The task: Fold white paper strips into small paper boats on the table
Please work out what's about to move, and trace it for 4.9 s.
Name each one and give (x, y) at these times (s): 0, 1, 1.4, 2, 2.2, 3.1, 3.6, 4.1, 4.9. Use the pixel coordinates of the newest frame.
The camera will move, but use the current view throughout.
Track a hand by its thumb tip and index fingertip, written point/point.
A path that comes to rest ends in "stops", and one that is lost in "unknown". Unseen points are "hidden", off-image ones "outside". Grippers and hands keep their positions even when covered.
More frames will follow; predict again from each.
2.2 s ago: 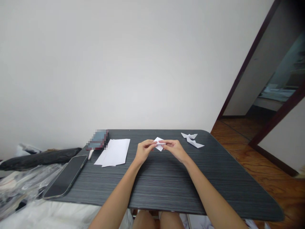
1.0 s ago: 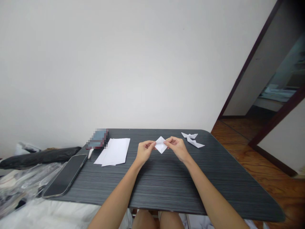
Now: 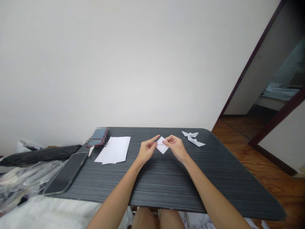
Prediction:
left hand: (158, 143)/(159, 135) (160, 146)/(157, 154) (161, 146)/(160, 152) (157, 146)/(161, 145) (156, 146)/(159, 145) (158, 143)/(161, 146) (159, 145)/(161, 141) (161, 147)/(164, 142) (162, 147)/(163, 138)
right hand: (163, 142)/(167, 141) (163, 144)/(161, 146) (163, 146)/(159, 148) (168, 146)/(164, 145) (168, 146)/(163, 145) (165, 143)/(161, 146) (165, 141)/(165, 141) (161, 144)/(160, 145) (162, 143)/(161, 144)

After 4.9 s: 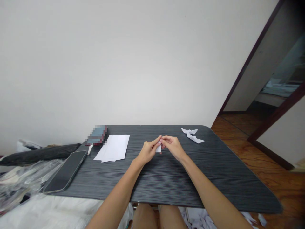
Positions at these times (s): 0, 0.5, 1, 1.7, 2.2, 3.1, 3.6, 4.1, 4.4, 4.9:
left hand: (160, 144)/(162, 136) (162, 143)/(165, 143) (159, 143)/(159, 150) (156, 139)/(160, 139) (159, 143)/(160, 137) (159, 143)/(160, 142) (163, 149)/(163, 148) (164, 145)/(165, 150) (162, 143)/(163, 148) (158, 143)/(161, 141)
right hand: (160, 140)/(160, 141) (163, 138)/(162, 140) (159, 140)/(160, 143) (164, 136)/(164, 140) (159, 142)/(156, 139) (161, 143)/(154, 138) (158, 144)/(158, 144) (159, 141)/(162, 144) (160, 140)/(160, 143) (160, 141)/(159, 143)

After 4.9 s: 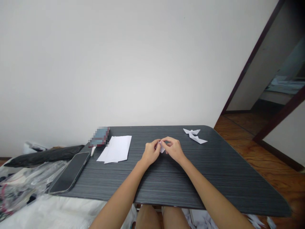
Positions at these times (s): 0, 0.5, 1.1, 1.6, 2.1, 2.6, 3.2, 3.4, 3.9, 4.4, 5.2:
white folded paper boat: (163, 148) (163, 145) (161, 142) (162, 142) (162, 141) (161, 140) (162, 141) (161, 140) stops
left hand: (160, 144)/(163, 142) (162, 148)/(164, 142) (160, 148)/(161, 140) (160, 146)/(162, 141) (160, 145)/(162, 143) (160, 143)/(159, 142) (159, 145)/(158, 146) (160, 143)/(159, 142) (160, 142)/(159, 137) (158, 140)/(161, 142) (156, 140)/(159, 142)
right hand: (162, 142)/(160, 144) (168, 140)/(163, 142) (164, 146)/(162, 143) (165, 144)/(163, 145) (164, 144)/(164, 146) (164, 143)/(165, 143) (165, 143)/(165, 144) (165, 143)/(164, 145) (163, 142)/(163, 141) (166, 138)/(164, 141) (166, 142)/(163, 143)

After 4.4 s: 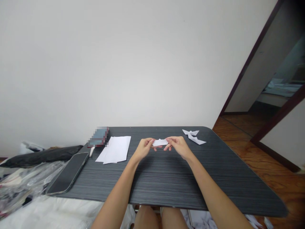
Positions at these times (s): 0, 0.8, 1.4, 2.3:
white folded paper boat: (160, 142) (159, 143) (159, 145) (186, 142)
left hand: (157, 140)/(161, 143) (155, 140)/(158, 143) (155, 143)/(158, 142) (129, 144)/(125, 143)
right hand: (165, 139)/(163, 141) (165, 143)/(162, 143) (166, 144)/(161, 142) (190, 134)/(185, 131)

